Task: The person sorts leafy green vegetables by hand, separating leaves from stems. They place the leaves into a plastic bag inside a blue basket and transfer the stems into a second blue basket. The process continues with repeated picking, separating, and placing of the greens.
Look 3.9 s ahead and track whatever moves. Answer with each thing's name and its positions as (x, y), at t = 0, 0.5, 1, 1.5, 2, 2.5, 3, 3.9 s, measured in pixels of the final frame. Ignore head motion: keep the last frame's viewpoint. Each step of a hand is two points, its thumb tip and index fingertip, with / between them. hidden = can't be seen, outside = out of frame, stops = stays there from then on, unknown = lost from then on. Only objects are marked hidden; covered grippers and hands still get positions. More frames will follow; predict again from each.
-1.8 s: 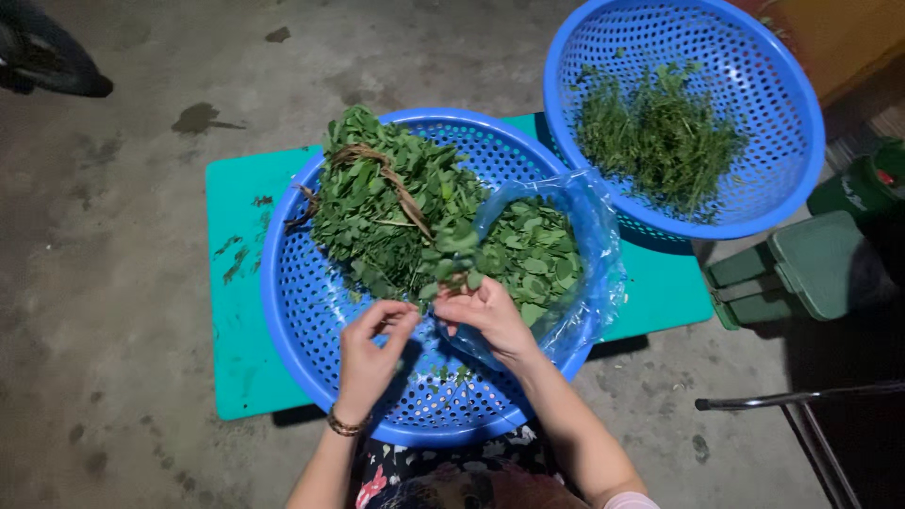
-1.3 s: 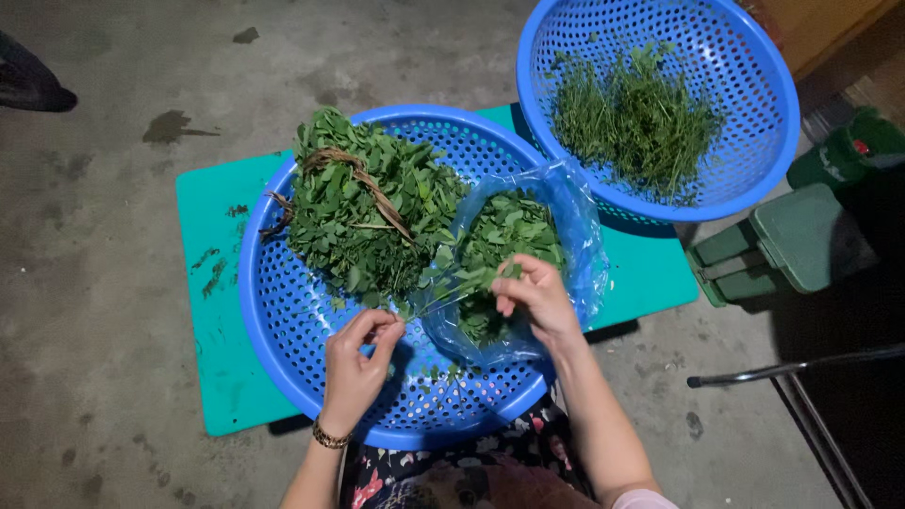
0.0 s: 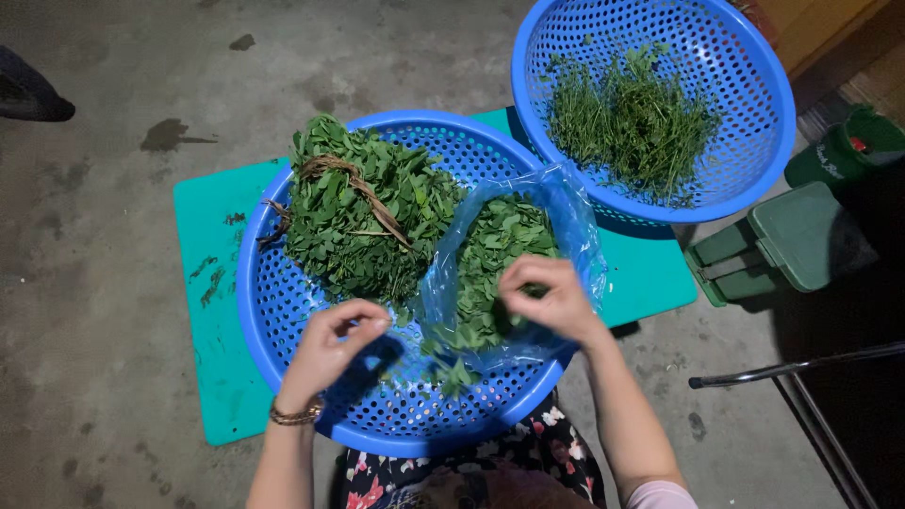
leafy green sprig: (447, 356) (456, 341) (441, 322) (427, 305) (415, 322) (389, 363) hidden hidden
left hand: (382, 324)/(385, 320) (397, 312)/(401, 309) (388, 315)/(391, 310) (365, 302)/(366, 293) (362, 310)/(361, 303) (340, 359)/(342, 352) (293, 278)/(284, 267) (343, 337)/(337, 326)
right hand: (503, 295)/(506, 294) (462, 321)/(458, 312) (496, 309)/(496, 303) (492, 281)/(490, 273) (456, 339)/(467, 335) (540, 273)/(542, 268) (513, 278)/(516, 273) (477, 306)/(475, 293)

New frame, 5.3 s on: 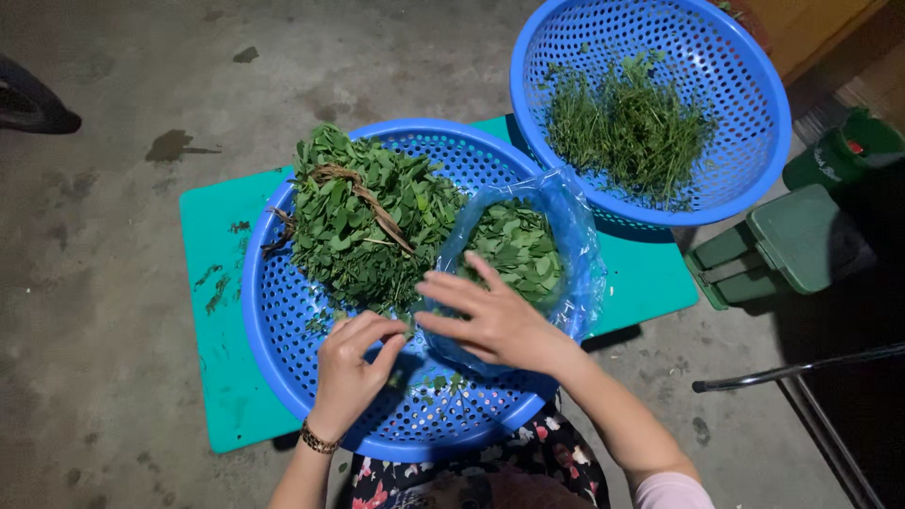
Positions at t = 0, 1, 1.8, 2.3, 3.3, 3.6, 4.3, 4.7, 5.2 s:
leafy green sprig: (416, 322) (409, 370) (442, 361) (395, 380) hidden hidden hidden hidden hidden
small green sprig: hidden hidden hidden hidden hidden hidden (350, 323) (400, 349) (422, 377)
left hand: (400, 337)/(399, 330) (394, 372)/(396, 361) (435, 359)/(428, 352) (381, 389)/(379, 384) (354, 375)/(353, 368) (335, 379)/(334, 365) (341, 331)/(341, 330) (377, 362)/(371, 355) (407, 377)/(396, 372)
right hand: (460, 337)/(426, 315) (513, 271)/(508, 244) (449, 359)/(443, 352) (506, 283)/(506, 274) (421, 366)/(417, 354) (456, 346)/(454, 339) (461, 352)/(459, 346) (427, 373)/(419, 324) (435, 376)/(429, 372)

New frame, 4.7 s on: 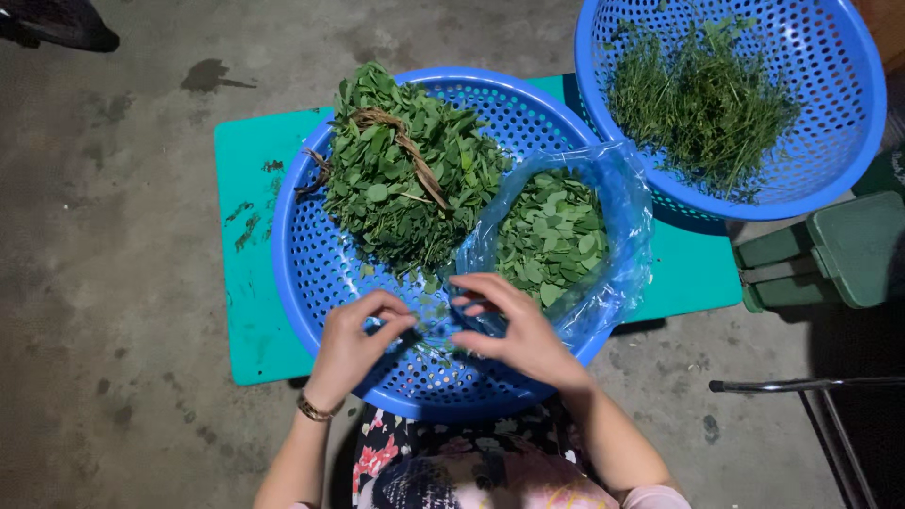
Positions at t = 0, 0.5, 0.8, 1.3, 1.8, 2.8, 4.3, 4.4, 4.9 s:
small green sprig: (431, 311) (452, 342) (414, 332) hidden hidden hidden hidden hidden hidden
leafy green sprig: hidden hidden hidden hidden (437, 248) (498, 271) hidden hidden hidden
leafy green sprig: hidden hidden hidden hidden hidden hidden hidden (355, 197) (448, 252)
left hand: (407, 321)/(402, 313) (438, 340)/(427, 334) (404, 328)/(399, 321) (338, 218)/(333, 212) (410, 304)/(407, 298) (445, 337)/(443, 332) (340, 210)/(331, 198) (336, 204)/(326, 198) (425, 268)/(428, 261)
right hand: (460, 339)/(457, 289) (466, 343)/(460, 338) (554, 264)/(552, 253) (529, 281)/(525, 271) (470, 308)/(460, 286) (490, 290)/(489, 288) (538, 272)/(541, 262) (536, 271)/(539, 261) (489, 286)/(481, 259)

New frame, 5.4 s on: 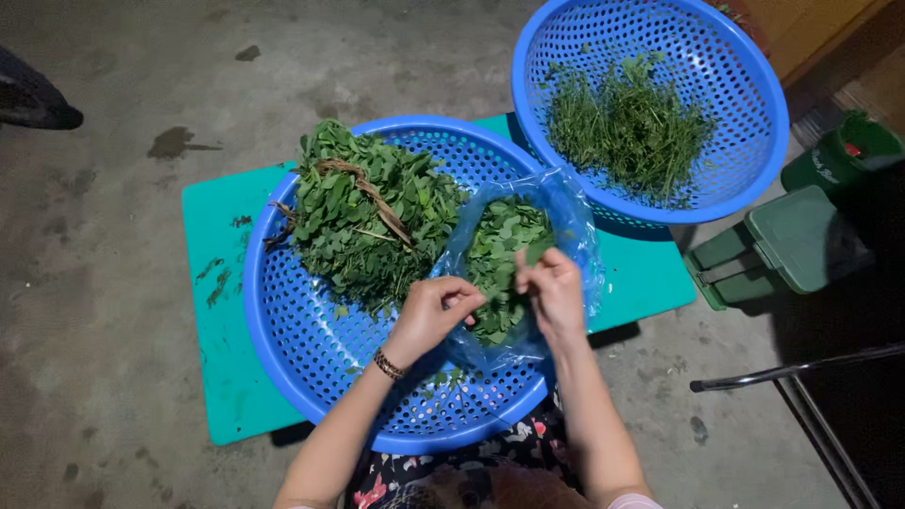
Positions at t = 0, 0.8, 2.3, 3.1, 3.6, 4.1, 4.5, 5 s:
brown twisted straw tie: (366, 187) (366, 187) (366, 187) (366, 187) (333, 183) (446, 138) (472, 175) (466, 180)
left hand: (477, 301)/(477, 301) (475, 297)/(474, 290) (315, 264)/(304, 262) (332, 277)/(321, 271) (347, 285)/(339, 278) (345, 284)/(340, 280) (319, 284)/(320, 275) (327, 284)/(318, 269)
right hand: (523, 262)/(521, 257) (507, 262)/(502, 258) (503, 283)/(502, 276) (435, 269)/(427, 253) (366, 209)/(364, 202) (460, 185)/(473, 150) (465, 209)/(466, 195) (524, 352)/(524, 292)

